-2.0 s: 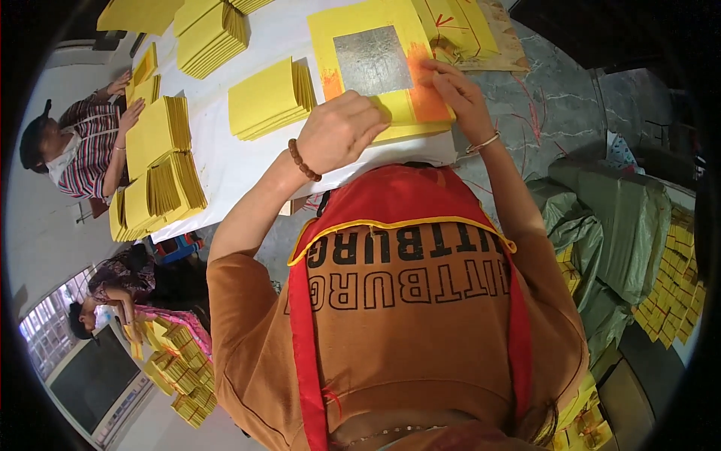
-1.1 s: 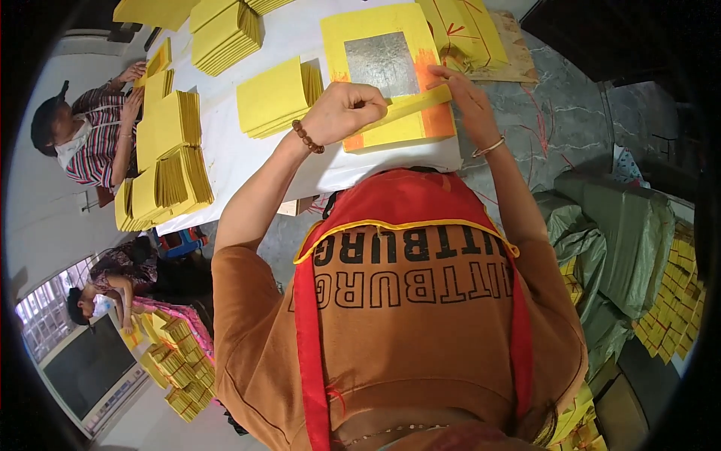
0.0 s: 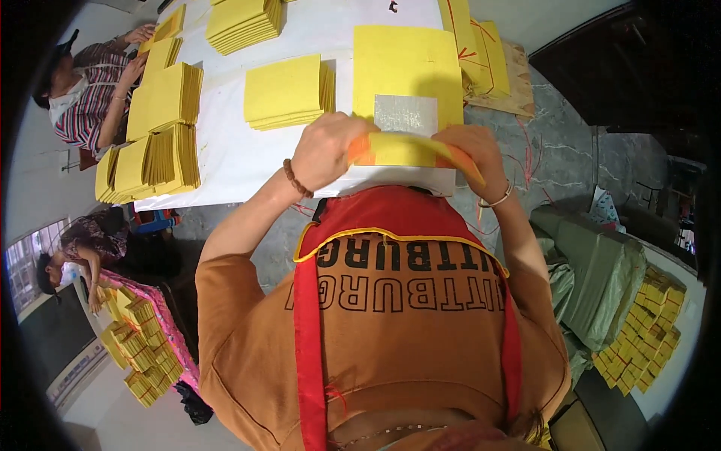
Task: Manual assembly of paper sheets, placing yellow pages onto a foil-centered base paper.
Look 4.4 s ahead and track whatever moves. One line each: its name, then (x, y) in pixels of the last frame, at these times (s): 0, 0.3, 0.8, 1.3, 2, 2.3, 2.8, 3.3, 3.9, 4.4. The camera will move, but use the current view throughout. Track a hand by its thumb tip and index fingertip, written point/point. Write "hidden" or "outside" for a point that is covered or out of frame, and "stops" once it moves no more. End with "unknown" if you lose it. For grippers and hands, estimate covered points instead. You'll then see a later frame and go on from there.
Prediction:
yellow foil-centered paper sheets: (410, 147) (414, 101) (410, 96) (410, 96) (413, 98) (413, 99) (338, 68) (290, 95) (284, 89) (284, 89)
left hand: (372, 140)/(377, 133) (376, 104)/(367, 109) (375, 95)/(373, 95) (370, 79)/(358, 50) (414, 128)/(426, 95) (416, 140)/(427, 101) (321, 93)/(346, 58) (280, 112)/(295, 86) (290, 124)/(297, 95) (296, 124)/(305, 82)
right hand: (445, 159)/(436, 141) (444, 121)/(445, 100) (445, 108)/(450, 86) (445, 106)/(451, 87) (415, 165)/(428, 128) (423, 162)/(434, 122) (523, 117)/(507, 92) (491, 119)/(474, 106) (458, 120)/(452, 106) (461, 119)/(457, 105)

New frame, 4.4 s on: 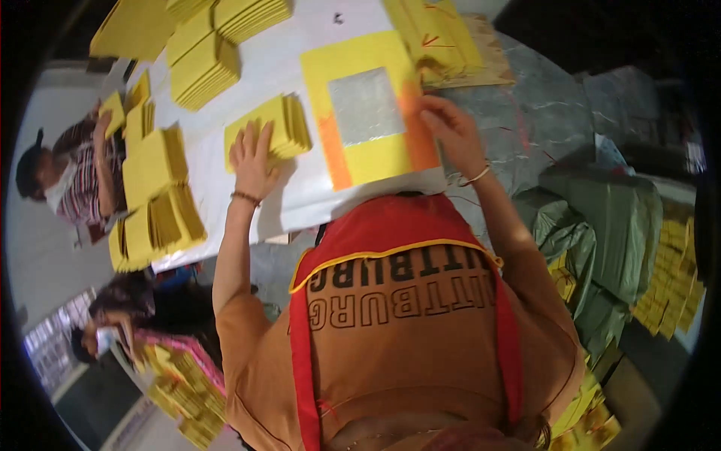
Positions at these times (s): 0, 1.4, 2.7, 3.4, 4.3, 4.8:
yellow foil-centered paper sheets: (366, 107) (359, 112) (359, 118) (354, 110) stops
left hand: (273, 167)/(268, 126) (361, 156)/(364, 158) (326, 131)/(323, 130) (325, 116)/(327, 115) (387, 153)/(385, 109) (388, 143)/(385, 102)
right hand: (424, 118)/(417, 104) (423, 109)/(412, 114) (400, 120)/(405, 87) (398, 115)/(397, 89) (399, 129)/(404, 93) (403, 153)/(403, 108)

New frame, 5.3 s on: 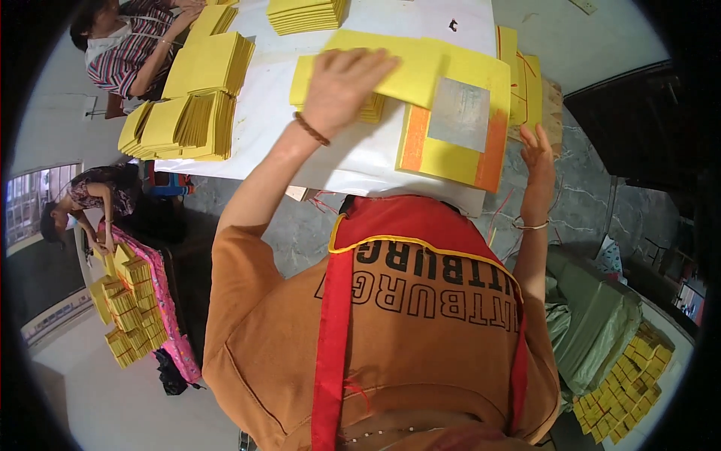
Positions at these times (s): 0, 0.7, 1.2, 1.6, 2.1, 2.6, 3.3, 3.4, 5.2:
yellow foil-centered paper sheets: (381, 68) (341, 83) stops
left hand: (361, 81)/(396, 58) (334, 111)/(348, 89) (344, 99)/(348, 87) (377, 97)/(382, 86) (441, 175)/(454, 157) (443, 169)/(446, 159) (434, 142)/(431, 146) (434, 142)/(432, 146) (420, 106)/(411, 87)
right hand: (547, 151)/(538, 124) (515, 147)/(504, 136) (500, 150)/(500, 136) (494, 149)/(496, 133) (486, 153)/(491, 136) (489, 148)/(487, 140) (504, 148)/(488, 142) (500, 151)/(489, 143) (485, 141)/(493, 120)

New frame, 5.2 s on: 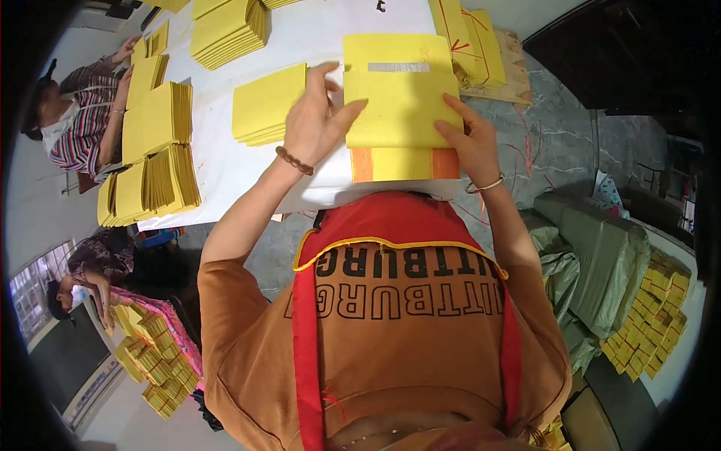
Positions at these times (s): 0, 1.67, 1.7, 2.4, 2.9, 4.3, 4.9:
yellow foil-centered paper sheets: (402, 109) (269, 106) (269, 107) (268, 101) stops
yellow foil-centered paper sheets: hidden (399, 99) (399, 99) (399, 99) (399, 99) (401, 105) (417, 122)
left hand: (359, 108)/(346, 90) (265, 115)/(279, 91) (267, 117)/(281, 93) (283, 138)/(288, 101) (402, 178)/(411, 146) (363, 145)/(389, 122) (371, 131)/(362, 126)
right hand: (438, 124)/(443, 98) (474, 121)/(462, 108) (473, 121)/(461, 108) (443, 136)/(445, 119) (438, 132)/(439, 117) (437, 136)/(437, 121) (438, 148)/(438, 128)

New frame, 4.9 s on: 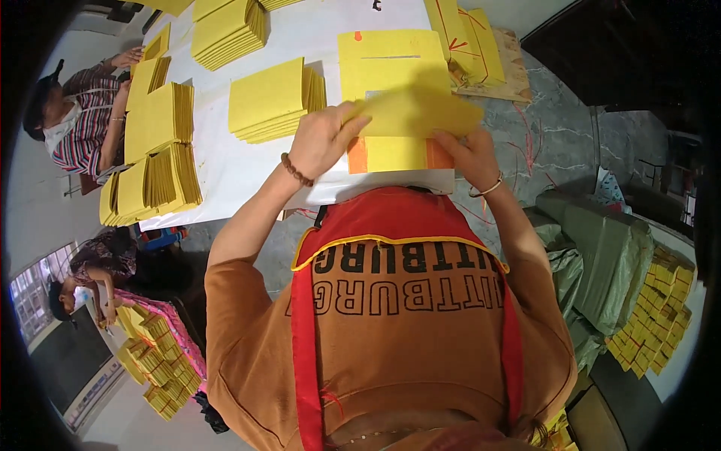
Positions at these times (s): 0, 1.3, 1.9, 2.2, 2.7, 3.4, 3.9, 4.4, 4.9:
yellow foil-centered paper sheets: (412, 113) (396, 93) (401, 92) (297, 74) (267, 98) stops
left hand: (367, 124)/(359, 120) (401, 158)/(411, 112) (406, 121)/(418, 91) (276, 93)/(296, 60) (260, 115)/(276, 87) (275, 134)/(280, 95) (402, 167)/(412, 135) (399, 146)/(397, 144) (399, 138)/(398, 141)
right hand: (435, 140)/(435, 120) (437, 113)/(447, 87) (480, 107)/(463, 92) (492, 108)/(480, 95) (466, 116)/(460, 105) (438, 126)/(441, 109) (432, 125)/(433, 115) (445, 115)/(436, 114) (457, 111)/(439, 115)

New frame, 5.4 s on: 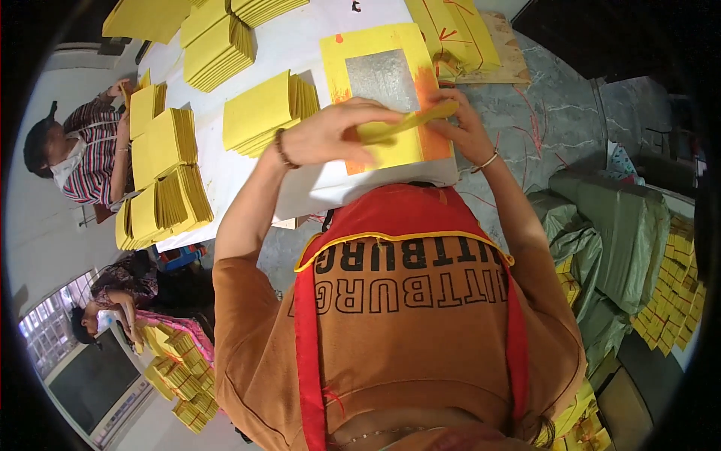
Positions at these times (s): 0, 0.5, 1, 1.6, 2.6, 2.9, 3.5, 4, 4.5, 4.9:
yellow foil-centered paper sheets: (383, 96) (387, 114) (383, 79) (376, 74) (371, 73) (250, 78) (257, 118) (251, 115) stops
left hand: (379, 159)/(398, 121) (349, 138)/(362, 116) (352, 93)/(351, 93) (364, 92)/(342, 52) (399, 102)/(408, 77) (270, 98)/(270, 63) (274, 134)/(276, 110) (274, 142)/(270, 105) (387, 163)/(393, 131) (390, 145)/(389, 135)
right hand: (429, 127)/(425, 110) (435, 128)/(424, 113) (421, 88)/(428, 59) (419, 84)/(426, 60) (475, 77)/(457, 62) (479, 81)/(463, 67) (460, 86)/(445, 76) (435, 116)/(433, 99) (428, 117)/(427, 103) (438, 106)/(427, 105)

